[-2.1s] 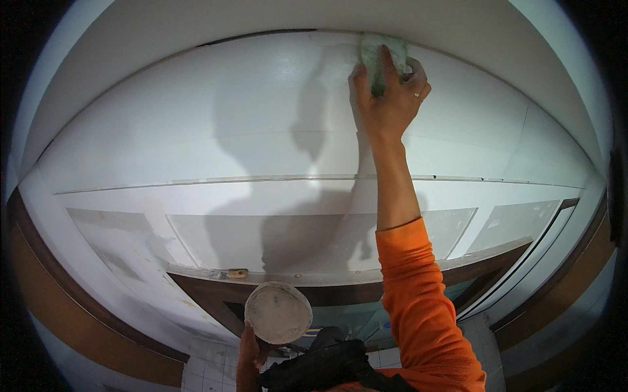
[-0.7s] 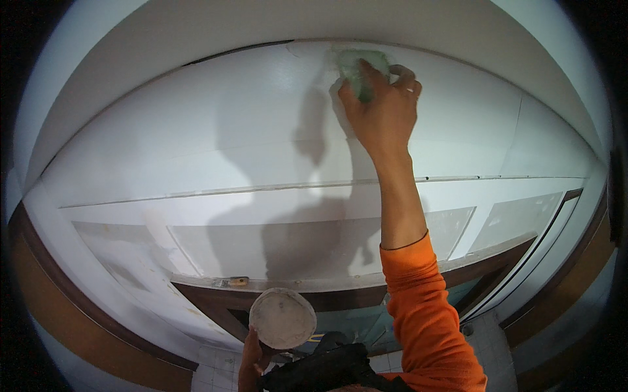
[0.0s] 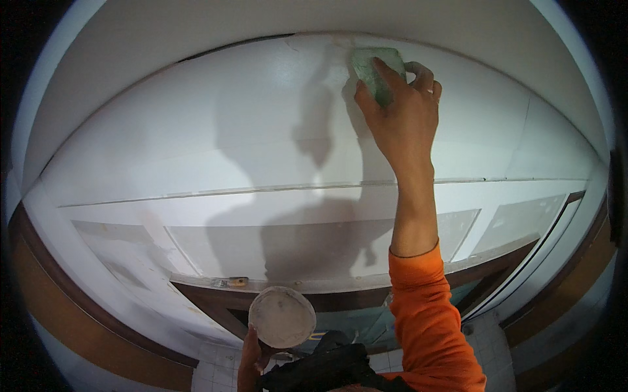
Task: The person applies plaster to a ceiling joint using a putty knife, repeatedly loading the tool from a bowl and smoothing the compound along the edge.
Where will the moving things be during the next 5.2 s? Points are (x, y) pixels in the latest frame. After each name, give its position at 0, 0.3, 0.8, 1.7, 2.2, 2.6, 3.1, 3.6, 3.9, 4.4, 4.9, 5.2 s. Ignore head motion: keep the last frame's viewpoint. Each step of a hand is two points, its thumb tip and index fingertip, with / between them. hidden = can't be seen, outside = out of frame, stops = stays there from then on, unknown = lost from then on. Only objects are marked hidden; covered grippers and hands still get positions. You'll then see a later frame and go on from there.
green plastic putty knife: (379, 72) (311, 68) (315, 55) (439, 148) (344, 316) (365, 302) (431, 214) (390, 257) (357, 296) (348, 299) (343, 306) (343, 304)
round white plaster bowl: (282, 318) (283, 317) (282, 318) (293, 314) (290, 318) (295, 320) (302, 309) (298, 274) (290, 277) (291, 278) (283, 275) (283, 274)
left hand: (249, 323)/(267, 319) (247, 325)/(261, 320) (246, 326)/(262, 318) (256, 319)/(278, 315) (258, 322)/(279, 316) (267, 326)/(284, 319) (280, 322)/(283, 307) (263, 292)/(280, 277) (264, 300)/(278, 284) (271, 305)/(279, 288) (270, 303)/(275, 287) (282, 306)/(279, 288)
right hand: (363, 89)/(380, 61) (316, 100)/(313, 69) (335, 77)/(325, 63) (449, 161)/(437, 150) (359, 309)/(342, 313) (386, 293)/(366, 292) (454, 218)/(433, 197) (416, 257)/(390, 245) (374, 295)/(356, 287) (362, 300)/(347, 291) (355, 308)/(343, 296) (355, 306)/(341, 296)

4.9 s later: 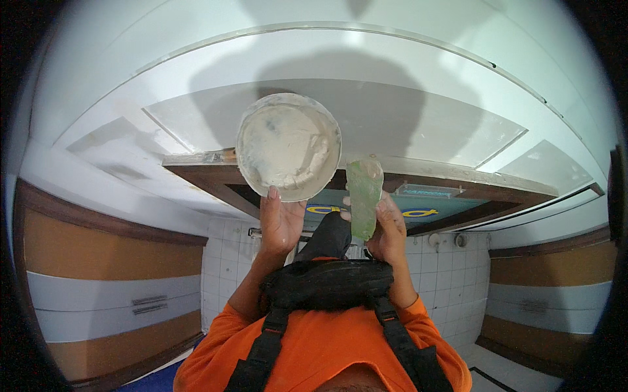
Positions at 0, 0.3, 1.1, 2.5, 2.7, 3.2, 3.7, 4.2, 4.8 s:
green plastic putty knife: (364, 197) (364, 195) (351, 192) (340, 187) (339, 182) (346, 176) (391, 177) (387, 179) (357, 189)
round white plaster bowl: (289, 148) (289, 147) (290, 149) (287, 153) (289, 154) (288, 155) (288, 160) (301, 169) (316, 187)
left hand: (270, 188)/(277, 164) (285, 191)/(283, 166) (294, 197)/(284, 168) (295, 206)/(283, 173) (295, 207)/(285, 174) (283, 205)/(284, 177) (274, 200)/(272, 174) (284, 199)/(283, 180) (305, 193)/(304, 187)
right hand: (380, 203)/(365, 183) (380, 202)/(362, 182) (359, 203)/(353, 180) (343, 197)/(341, 177) (339, 192)/(340, 170) (347, 188)/(349, 169) (404, 185)/(398, 175) (404, 181)/(407, 174) (360, 181)/(364, 173)

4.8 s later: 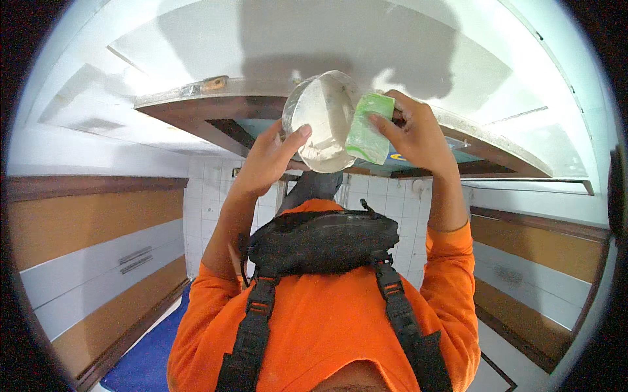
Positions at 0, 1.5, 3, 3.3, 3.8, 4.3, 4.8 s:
green plastic putty knife: (370, 128) (425, 95) hidden hidden hidden hidden hidden
round white plaster bowl: (320, 122) (304, 123) (291, 120) (294, 120) (296, 124) (297, 121) (299, 117)
left hand: (307, 129)/(302, 122) (261, 129)/(287, 120) (247, 130)/(265, 120) (253, 128)/(272, 119) (259, 127)/(278, 119) stops
right hand: (375, 119)/(379, 110) (430, 124)/(424, 90) unknown

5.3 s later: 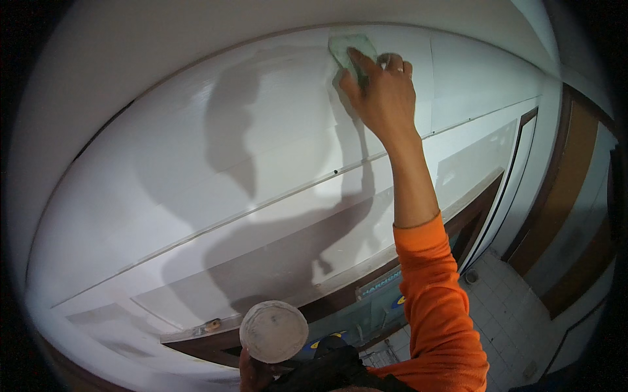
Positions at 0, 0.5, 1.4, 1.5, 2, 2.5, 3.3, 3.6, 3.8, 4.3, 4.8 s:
green plastic putty knife: (354, 57) (342, 298) (407, 46) (406, 45) (378, 51) (250, 98) (216, 94) (121, 183) (139, 284) (313, 317) (298, 325)
round white plaster bowl: (274, 331) (283, 337) (278, 336) (275, 337) (267, 337) (267, 336) (265, 341) (263, 346) (259, 350) (273, 352) (278, 349)
left hand: (251, 345)/(265, 335) (264, 357)/(275, 346) (258, 354)/(273, 345) (257, 356)/(272, 345) (251, 356)/(260, 341) (252, 359)/(262, 342) (251, 362)/(261, 349) (249, 367)/(259, 354) (249, 371)/(259, 357) (264, 371)/(271, 362) (266, 369)/(277, 361)
right hand: (348, 75)/(357, 51) (355, 290)/(340, 294) (409, 49)/(413, 39) (404, 46)/(407, 37) (375, 62)/(375, 36) (269, 103)/(249, 70) (231, 109)/(205, 71) (141, 194)/(110, 176) (153, 284)/(127, 271) (318, 308)/(318, 301) (308, 322)/(306, 317)

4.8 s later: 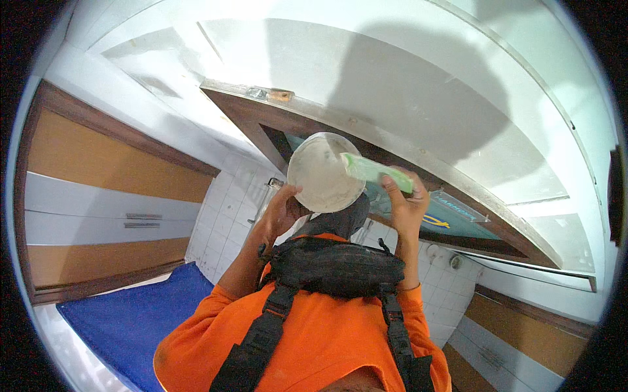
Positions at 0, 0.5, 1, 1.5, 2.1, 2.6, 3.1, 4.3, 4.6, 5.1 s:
green plastic putty knife: (376, 172) (348, 182) (359, 201) (405, 214) (376, 198) (361, 185) (362, 174) (393, 191) (369, 187) (337, 186)
round white plaster bowl: (326, 172) (324, 177) (333, 187) (393, 192) (358, 180) (340, 173) (338, 158) (384, 169) (360, 164) (341, 159)
left hand: (298, 186)/(311, 181) (289, 180)/(304, 177) (300, 178)/(315, 180) (243, 251)/(223, 251) (241, 274)/(234, 271) (240, 276)/(234, 275) (241, 278)/(233, 273) (283, 191)/(277, 192) (288, 188)/(283, 183) (314, 195)/(308, 197)
right hand: (388, 180)/(391, 172) (376, 195)/(359, 180) (391, 166)/(379, 162) (421, 189)/(414, 187) (387, 171)/(377, 174) (370, 172)/(367, 162) (376, 161)/(369, 146) (410, 181)/(410, 171) (396, 171)/(388, 167) (372, 177)/(363, 168)

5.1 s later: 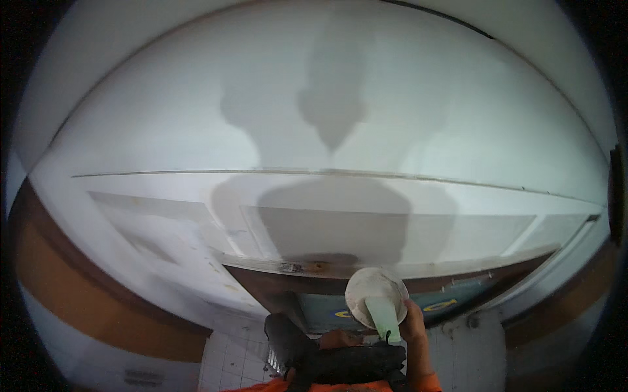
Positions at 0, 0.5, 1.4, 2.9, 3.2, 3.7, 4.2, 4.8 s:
green plastic putty knife: (383, 318) (379, 316) (385, 318) (356, 291) (390, 284) (392, 300) (383, 300) (370, 284)
round white plaster bowl: (377, 298) (373, 294) (377, 298) (345, 296) (339, 289) (344, 288) (337, 304) (323, 286)
left hand: (356, 334)/(349, 337) (360, 338)/(353, 340) (348, 327)/(352, 325) (314, 296)/(331, 292) (316, 299)/(326, 294) (326, 305)/(328, 290) (320, 304)/(324, 300) (323, 307)/(312, 296)
right hand: (408, 299)/(395, 297) (400, 297)/(391, 292) (409, 292)/(397, 289) (368, 294)/(365, 284) (396, 283)/(398, 278) (404, 295)/(391, 286) (395, 293)/(381, 286) (371, 285)/(377, 277)

